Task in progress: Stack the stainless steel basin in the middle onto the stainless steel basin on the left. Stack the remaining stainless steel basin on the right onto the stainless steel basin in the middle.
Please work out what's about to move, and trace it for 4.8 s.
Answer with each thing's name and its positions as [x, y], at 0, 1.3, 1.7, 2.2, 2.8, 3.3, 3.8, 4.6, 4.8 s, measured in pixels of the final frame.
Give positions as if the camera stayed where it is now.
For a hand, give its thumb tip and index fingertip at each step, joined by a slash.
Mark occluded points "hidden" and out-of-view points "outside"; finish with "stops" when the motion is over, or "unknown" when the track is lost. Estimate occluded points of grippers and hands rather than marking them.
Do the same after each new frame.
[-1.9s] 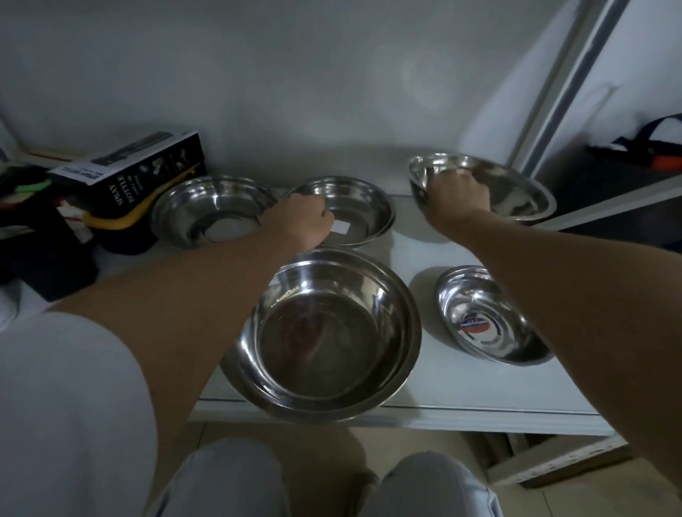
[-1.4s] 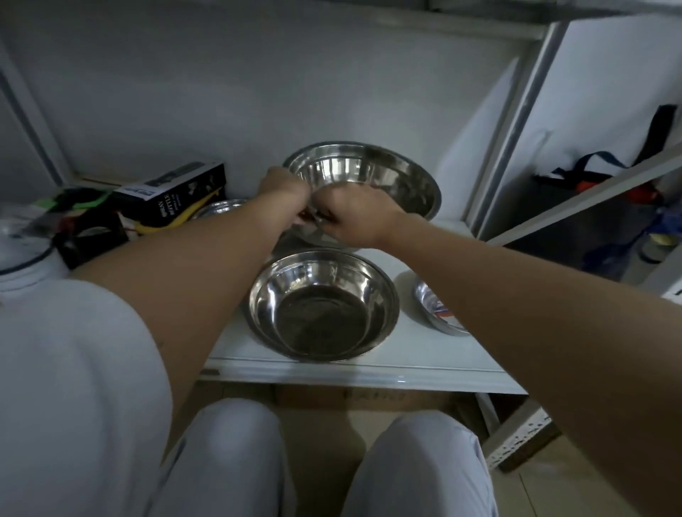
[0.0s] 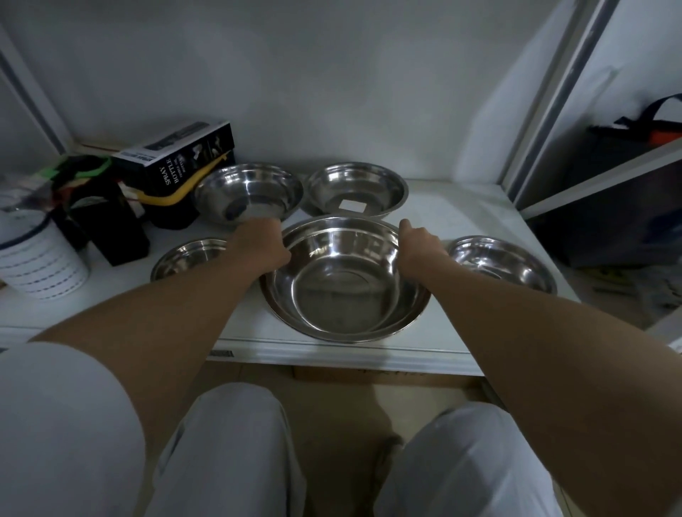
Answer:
large stainless steel basin: [345, 277] [356, 302] stops
steel basin with white sticker: [356, 192] [354, 149] [321, 156] [320, 191] [319, 190] [321, 183] [318, 188] [325, 164] [335, 168]
medium plain steel basin: [248, 195] [315, 193] [319, 199] hidden hidden hidden hidden hidden hidden
left hand: [282, 252]/[276, 243] [286, 201]/[274, 200] [272, 168]/[260, 167] [274, 201]/[269, 203] [283, 188]/[266, 184] [314, 191]/[317, 199] [289, 192]/[287, 186] [276, 164]/[270, 163] [277, 163]/[274, 163]
right hand: [401, 255]/[401, 237] [396, 167]/[396, 161] [366, 164]/[368, 160] [363, 192]/[369, 195] [368, 192]/[380, 188] [432, 202]/[433, 209] [365, 188]/[370, 186] [377, 158]/[380, 162] [394, 160]/[400, 162]

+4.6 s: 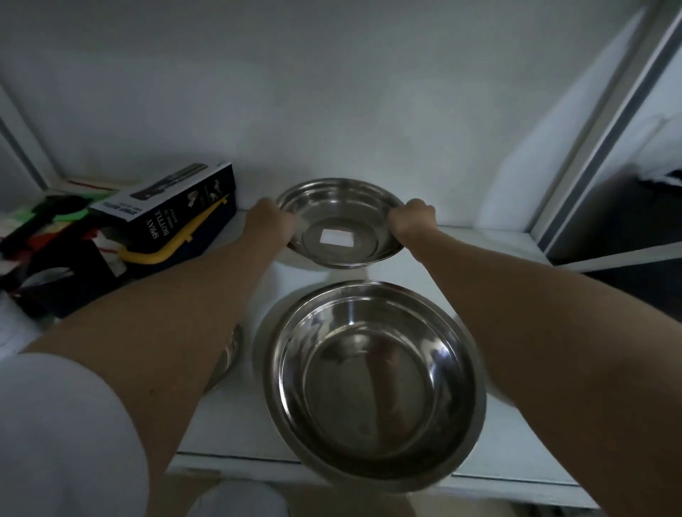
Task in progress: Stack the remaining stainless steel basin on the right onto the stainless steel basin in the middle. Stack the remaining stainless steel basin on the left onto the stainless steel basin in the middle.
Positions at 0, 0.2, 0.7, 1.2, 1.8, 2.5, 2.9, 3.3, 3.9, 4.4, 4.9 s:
steel basin with white sticker: [341, 222] [355, 234] [381, 386] [423, 379] [372, 386] stops
small steel basin with red label: [532, 379] [532, 379] [532, 379] [532, 379] [554, 370] [512, 300] [377, 360] [368, 388] [360, 395] stops
smallest steel basin: [224, 357] [224, 357] [224, 357] [224, 357] [224, 357] [224, 357] [224, 357] [224, 357] [161, 374] [202, 327] [403, 385]
left hand: [282, 218]/[274, 214] [284, 223]/[279, 219] [290, 339]/[284, 358] [340, 332]/[325, 293] [508, 322]/[494, 311] [431, 249]/[435, 237] [310, 315]/[307, 319] [310, 345]/[306, 331] [139, 352]/[130, 325] [178, 290]/[180, 277] [340, 336]/[341, 336]
right hand: [400, 214]/[402, 215] [425, 222]/[428, 220] [471, 357]/[468, 359] [511, 356]/[501, 351] [590, 347]/[591, 345] [554, 278]/[548, 281] [429, 321]/[431, 321] [421, 349]/[424, 330] [206, 343]/[223, 321] [256, 290]/[269, 272] [432, 350]/[430, 334]

